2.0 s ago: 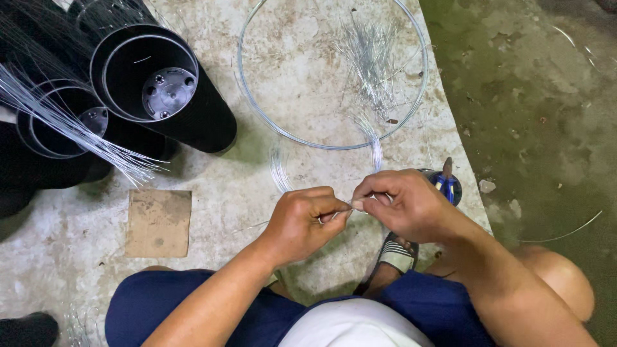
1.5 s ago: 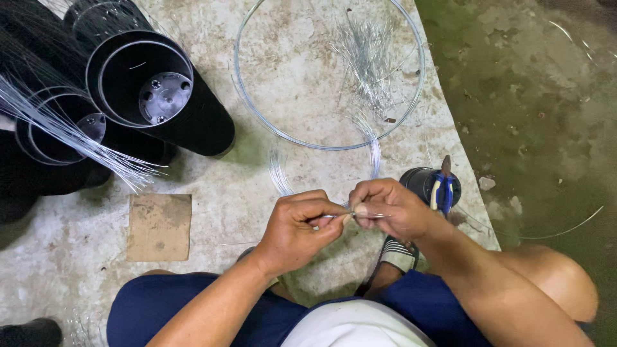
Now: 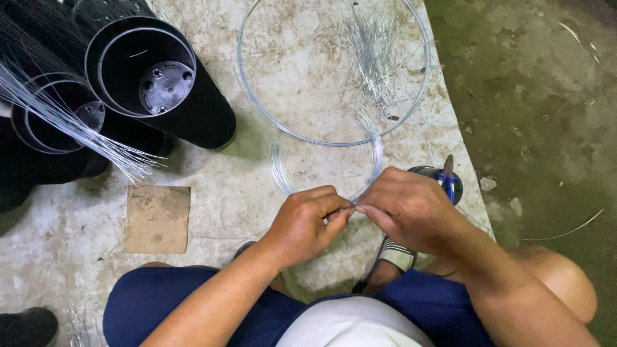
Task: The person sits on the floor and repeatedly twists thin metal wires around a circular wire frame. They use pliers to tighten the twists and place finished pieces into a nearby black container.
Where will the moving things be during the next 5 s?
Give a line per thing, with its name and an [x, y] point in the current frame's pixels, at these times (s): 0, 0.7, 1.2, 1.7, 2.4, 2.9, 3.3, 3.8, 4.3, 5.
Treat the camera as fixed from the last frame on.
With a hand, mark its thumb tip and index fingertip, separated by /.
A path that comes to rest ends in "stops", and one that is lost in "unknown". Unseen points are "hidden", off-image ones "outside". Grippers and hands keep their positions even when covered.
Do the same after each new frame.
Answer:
thin twisted silver wires: [353, 206] [356, 209] [356, 205] [355, 205] [359, 218] [361, 218] [359, 219] [354, 208] [357, 197] [347, 186]
left hand: [348, 215]/[348, 212] [350, 221]/[349, 215] [344, 221]/[349, 209] [344, 218]/[348, 206] [350, 231]/[349, 225] [348, 235]/[356, 223] [347, 234]/[350, 225] [345, 216]/[349, 209] [332, 200]/[346, 184] [348, 193]/[350, 191]
right hand: [363, 213]/[361, 206] [362, 205]/[364, 216] [370, 200]/[367, 204] [363, 215]/[364, 199] [367, 225]/[368, 220] [365, 222]/[369, 233] [365, 222]/[362, 227] [367, 219]/[363, 208] [377, 207]/[372, 198] [352, 197]/[348, 197]

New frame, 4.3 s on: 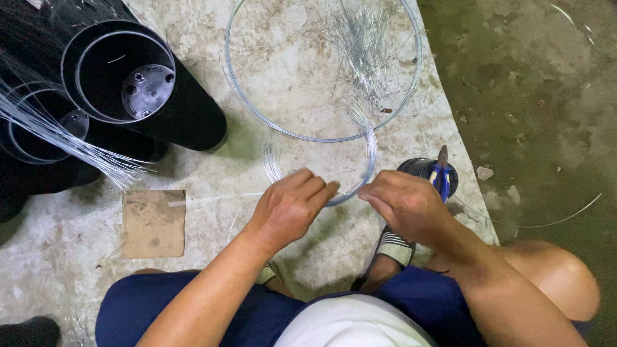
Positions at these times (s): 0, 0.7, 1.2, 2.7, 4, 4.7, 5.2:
thin twisted silver wires: [347, 194] [339, 182] [342, 182] [322, 163] [316, 164] stops
blue and cream handled pliers: [441, 172] [441, 172] [441, 172] [436, 156] [341, 195] stops
left hand: [322, 198]/[335, 181] [340, 190]/[343, 188] [338, 192]/[346, 189] [317, 175]/[321, 180] [308, 178]/[306, 179] [311, 177]/[315, 182] [308, 172]/[314, 181]
right hand: [368, 203]/[362, 194] [345, 194]/[342, 194] [349, 194]/[345, 194] [429, 161]/[456, 162] [343, 211]/[343, 200] [346, 217]/[339, 209] [341, 211]/[341, 197]

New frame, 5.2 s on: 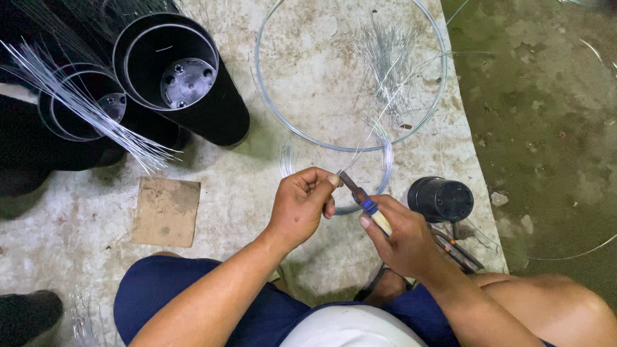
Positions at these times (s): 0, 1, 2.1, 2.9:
left hand: [336, 179]/[339, 188] [334, 180]/[340, 188] [341, 187]/[339, 174] [336, 186]/[335, 168]
right hand: [364, 221]/[364, 206] [363, 223]/[362, 204] [368, 216]/[368, 200] [364, 230]/[356, 222]

